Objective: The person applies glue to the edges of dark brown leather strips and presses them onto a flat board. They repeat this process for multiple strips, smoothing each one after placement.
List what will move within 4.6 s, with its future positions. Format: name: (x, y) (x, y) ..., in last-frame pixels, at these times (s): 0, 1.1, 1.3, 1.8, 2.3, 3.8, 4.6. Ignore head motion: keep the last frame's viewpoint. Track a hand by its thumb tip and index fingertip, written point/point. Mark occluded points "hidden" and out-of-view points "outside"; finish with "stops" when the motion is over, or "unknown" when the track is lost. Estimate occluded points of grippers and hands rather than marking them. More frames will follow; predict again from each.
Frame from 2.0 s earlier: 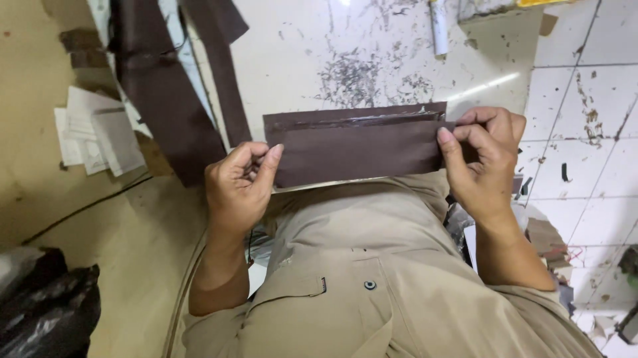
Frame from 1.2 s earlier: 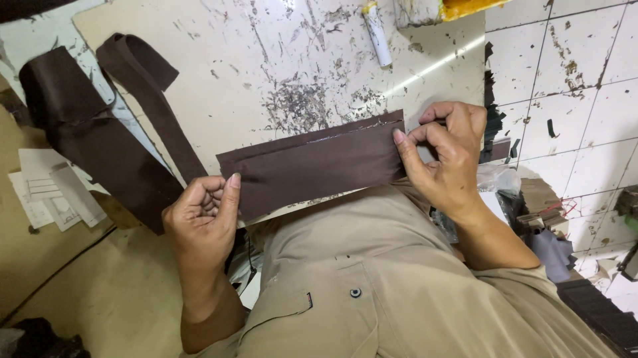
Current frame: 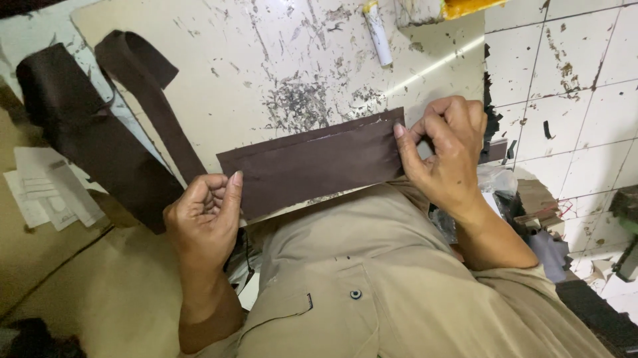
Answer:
dark brown rectangular leather piece: (314, 165) (330, 160) (309, 174) (310, 168) (312, 164) (288, 247) (273, 112)
white glue applicator stick: (378, 35) (378, 35) (378, 35) (378, 35) (378, 35) (483, 18) outside
left hand: (235, 177)/(233, 185) (224, 190)/(210, 200) (254, 194)/(219, 180) (292, 196)/(257, 170) (389, 163)/(388, 130) (256, 262)/(254, 244) (252, 14)/outside
right hand: (400, 126)/(420, 146) (402, 130)/(422, 139) (349, 147)/(381, 109) (343, 131)/(381, 71) (414, 117)/(460, 70) (456, 36)/(483, 21) outside

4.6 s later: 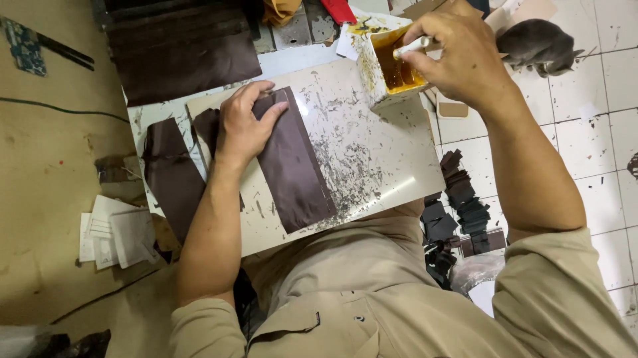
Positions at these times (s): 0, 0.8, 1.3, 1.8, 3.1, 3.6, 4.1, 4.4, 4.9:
white glue applicator stick: (413, 47) (392, 52) (399, 97) (285, 81) (311, 150) (285, 84) (305, 132) (295, 91) (300, 123)
left hand: (286, 105)/(273, 85) (269, 102)/(267, 93) (279, 106)/(268, 89) (286, 115)/(273, 92) (283, 112)/(274, 95) stops
right hand: (402, 55)/(410, 46) (390, 53)/(386, 52) (407, 82)/(390, 82) (289, 72)/(282, 65) (318, 144)/(307, 141) (310, 77)/(283, 73) (311, 119)/(305, 123) (311, 85)/(293, 81) (298, 121)/(299, 119)

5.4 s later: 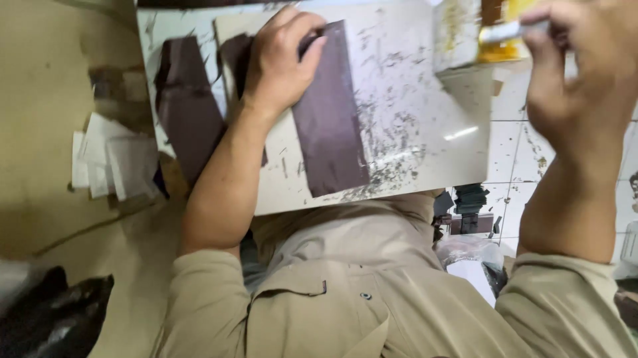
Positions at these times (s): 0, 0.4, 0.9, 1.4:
dark brown rectangular leather piece: (327, 111) (329, 95) (333, 82) (330, 88)
white glue applicator stick: (510, 31) outside (499, 64) (358, 49)
left hand: (321, 37)/(322, 28) (316, 14)/outside (332, 43)/outside (336, 48)/outside
right hand: (536, 36)/(525, 32) outside (520, 44)/(499, 46) (376, 43)/(360, 30)

